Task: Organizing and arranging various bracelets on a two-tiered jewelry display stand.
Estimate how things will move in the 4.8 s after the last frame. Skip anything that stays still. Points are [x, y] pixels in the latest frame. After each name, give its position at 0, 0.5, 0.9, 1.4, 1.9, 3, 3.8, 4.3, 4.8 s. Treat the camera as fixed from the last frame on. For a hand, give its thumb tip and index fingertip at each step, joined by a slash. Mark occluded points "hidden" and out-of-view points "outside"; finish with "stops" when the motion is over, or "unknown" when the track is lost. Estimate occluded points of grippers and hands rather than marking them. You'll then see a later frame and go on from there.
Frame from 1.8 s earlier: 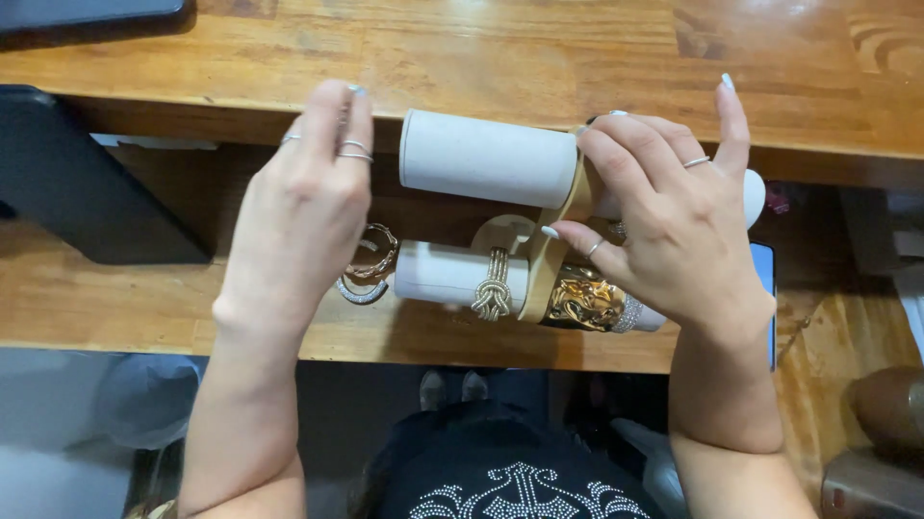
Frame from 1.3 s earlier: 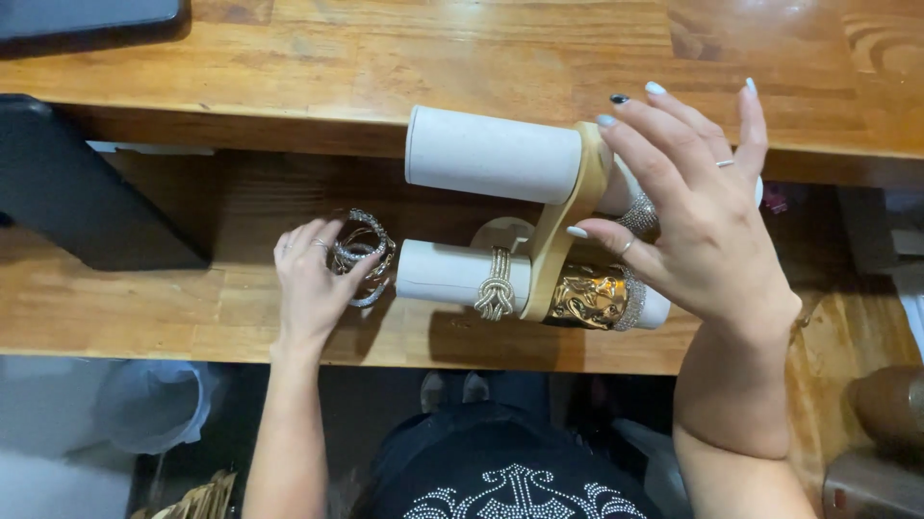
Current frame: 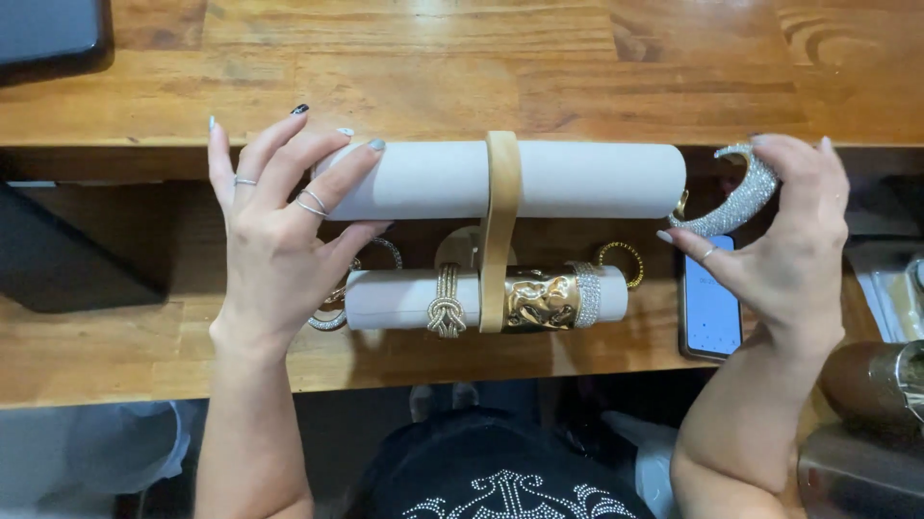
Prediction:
two-tier bracelet display stand: [498, 228] [517, 235] [523, 235] [523, 235] [522, 221] [525, 227] [506, 227] [516, 228] [521, 231]
wide silver pave hinged cuff: [739, 195] [626, 253] [620, 244] stops
gold rope knot bracelet: [446, 306] [446, 306] [446, 306] [402, 317] [367, 326] [351, 316] stops
multi-row rhinestone band bracelet: [586, 294] [586, 294] [586, 294] [586, 294] [586, 294] [586, 294] [678, 297] [609, 322] [609, 322]
left hand: [390, 205]/[374, 153] [399, 210]/[387, 148] [409, 218]/[391, 144] [477, 342]/[488, 280] [394, 313]/[369, 277] [381, 351]/[305, 268] [416, 333]/[400, 282] [427, 327]/[406, 275] [423, 320]/[422, 291]
right hand: [675, 224]/[756, 146] [603, 261]/[663, 224] [608, 246]/[674, 213] [525, 352]/[551, 287] [538, 323]/[541, 269] [569, 341]/[622, 272] [656, 320]/[696, 269] [617, 326]/[652, 268] [543, 331]/[545, 274]

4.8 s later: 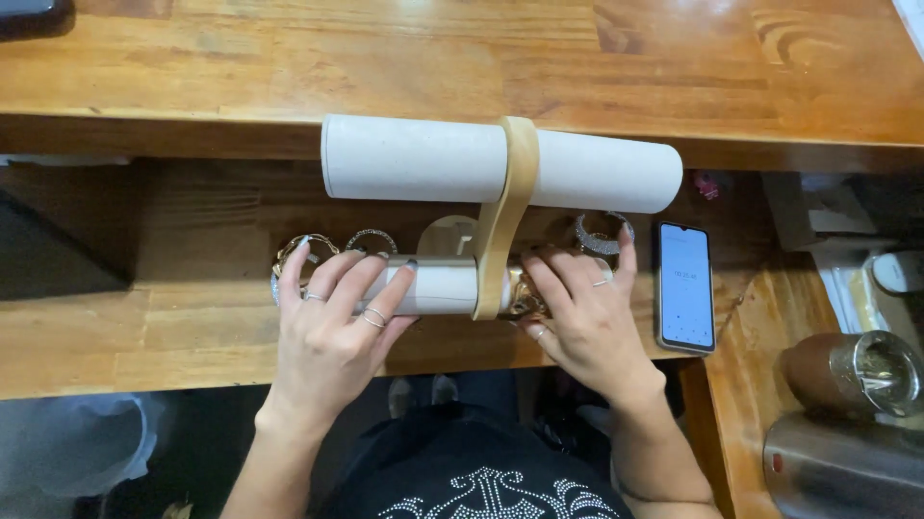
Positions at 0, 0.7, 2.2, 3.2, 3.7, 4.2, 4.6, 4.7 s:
gold rope knot bracelet: [331, 299] [331, 299] [331, 299] [341, 301] [210, 239] [327, 155] [373, 190] [393, 188]
wide hammered gold cuff: [525, 291] [687, 281] [564, 171] [571, 168] stops
left hand: [405, 305]/[405, 274] [426, 318]/[408, 272] [360, 213]/[328, 137] [343, 337]/[338, 314] [211, 242]/[207, 245] [320, 142]/[316, 126] [414, 206]/[360, 113] [440, 224]/[367, 114]
right hand: [525, 318]/[528, 261] [654, 302]/[723, 249] [543, 225]/[580, 132] [631, 271]/[677, 195] [625, 252]/[672, 181] [608, 206]/[630, 163] [602, 210]/[630, 163] [601, 211]/[630, 164]

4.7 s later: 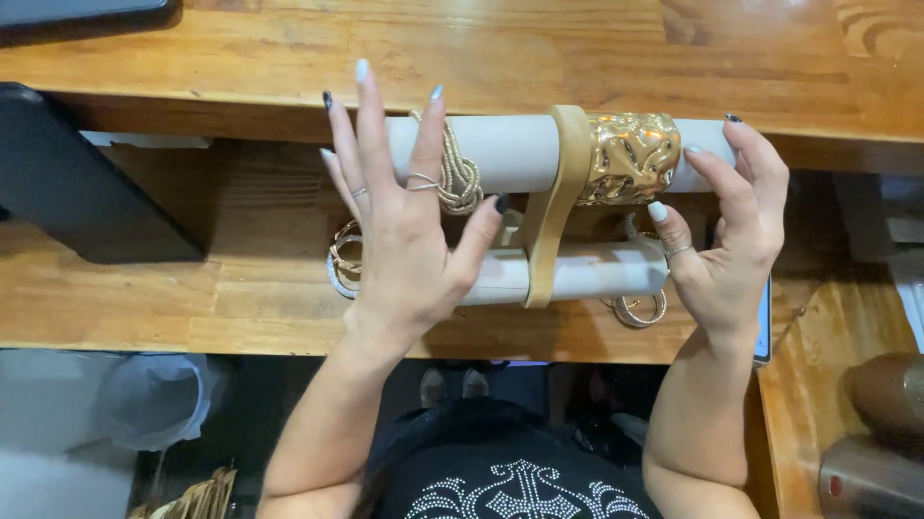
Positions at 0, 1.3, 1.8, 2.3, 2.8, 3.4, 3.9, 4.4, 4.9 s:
gold rope knot bracelet: [456, 170] [529, 155] stops
multi-row rhinestone band bracelet: [640, 308] [640, 308] [635, 316] [708, 283] [650, 270] [596, 273] [569, 272] stops
gold chain-link hinged bangle: [348, 248] [348, 248] [348, 248] [348, 248] [348, 248] [348, 248] [348, 248] [361, 242] [377, 260]
left hand: [496, 208]/[438, 99] [324, 256]/[317, 234] [379, 298]/[350, 258] [407, 306]/[382, 254] [433, 297]/[406, 248] [441, 297]/[409, 242] [357, 287]/[321, 233] [355, 265]/[362, 255] [369, 292]/[365, 274]
right hand: [660, 202]/[694, 155] [758, 275]/[775, 258] [628, 329]/[641, 312] [716, 310]/[726, 309] [665, 283]/[680, 263] [611, 282]/[606, 246] [698, 323]/[680, 269] [706, 346]/[754, 311] [611, 307]/[668, 237]

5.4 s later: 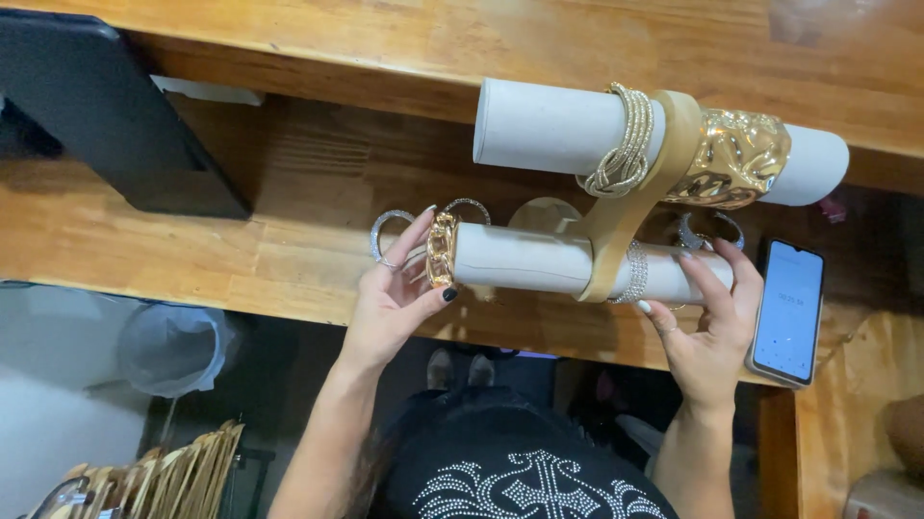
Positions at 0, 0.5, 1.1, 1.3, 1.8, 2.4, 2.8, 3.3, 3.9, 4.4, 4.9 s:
two-tier bracelet display stand: [635, 199] [638, 199] [638, 199] [638, 199] [638, 199] [638, 199] [638, 199] [638, 199] [638, 199] [614, 205] [621, 210]
gold chain-link hinged bangle: [442, 249] [390, 243] [503, 350] [495, 359] [496, 351] [508, 273] [515, 253] [517, 256] [519, 261] [560, 278] [568, 268]
left hand: [451, 293]/[431, 213] [419, 287]/[368, 212] [485, 387]/[464, 291] [459, 363]/[473, 290] [474, 350]/[467, 323] [502, 288]/[495, 296] [512, 257]/[521, 242] [480, 290]/[494, 256] [496, 309]/[525, 240] [543, 295]/[573, 249] [411, 250]/[414, 241]
right hand: [648, 301]/[684, 260] [686, 320]/[765, 277] [513, 387]/[527, 316] [515, 384]/[526, 324] [504, 348]/[542, 335] [510, 246]/[522, 225] [518, 212]/[528, 197] [500, 220]/[529, 218] [710, 300]/[751, 253] [695, 293]/[712, 244] [751, 319]/[820, 263]

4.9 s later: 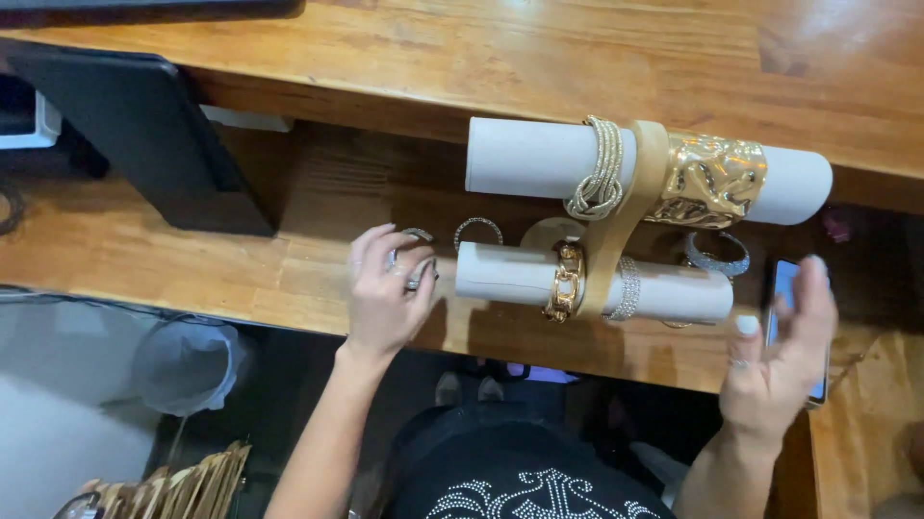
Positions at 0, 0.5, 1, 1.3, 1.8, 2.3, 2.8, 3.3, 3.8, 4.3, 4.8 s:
two-tier bracelet display stand: [618, 219] [618, 219] [639, 218] [636, 215] [634, 213] [631, 219] [613, 218] [620, 212] [614, 216] [627, 218] [631, 217]
chunky crystal stretch bracelet: [478, 235] [466, 231] [467, 271] [454, 253] [486, 246] [508, 247] [502, 271] [508, 281] stops
thin gold bow bracelet: [676, 323] [676, 323] [676, 323] hidden hidden hidden hidden hidden [757, 301] [711, 302] [701, 323]
left hand: [428, 261]/[431, 253] [459, 247]/[456, 242] [466, 301]/[459, 292] [464, 278]/[434, 211] [486, 274]/[470, 219] [489, 277]/[523, 241] [493, 291]/[524, 226] [519, 314]/[540, 235] [504, 320]/[522, 236] [512, 320]/[522, 239] [499, 319]/[513, 242]
right hand: [752, 323]/[815, 270] [720, 330]/[760, 289] [687, 314]/[723, 269] [679, 306]/[721, 270] [673, 309]/[715, 272] [673, 315]/[713, 277] [771, 292]/[784, 266] [657, 323]/[672, 301] [762, 321]/[765, 319] [710, 336]/[714, 330] [663, 328]/[692, 279]

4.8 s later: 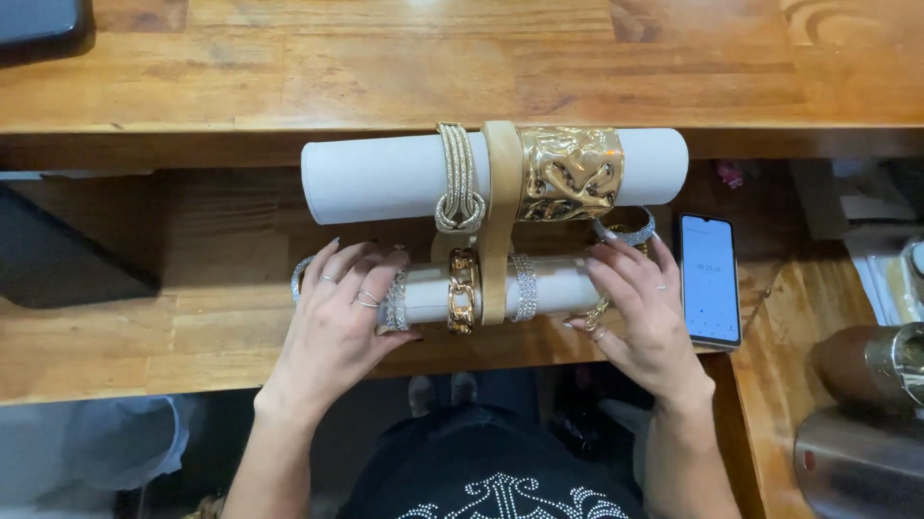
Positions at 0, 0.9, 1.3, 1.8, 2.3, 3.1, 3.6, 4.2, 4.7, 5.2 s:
thin gold bow bracelet: [592, 314] [562, 307] stops
gold beaded bracelet: [621, 242] [621, 242] [621, 242] [621, 242] [622, 251] [714, 214] [676, 182] [651, 182] stops
left hand: [411, 339]/[401, 261] [414, 323]/[411, 250] [423, 329]/[414, 246] [435, 338]/[399, 256] [429, 344]/[382, 257] [349, 278]/[277, 200] [372, 227]/[322, 151] [378, 233]/[334, 155] [383, 228]/[335, 149] [272, 270]/[229, 219]
right hand: [570, 317]/[586, 264] [568, 300]/[555, 265] [549, 323]/[554, 251] [611, 340]/[659, 234] [622, 290]/[611, 266] [752, 228]/[753, 224] [697, 215]/[701, 202] [651, 222]/[692, 115] [645, 218]/[678, 108] [741, 246]/[753, 205]

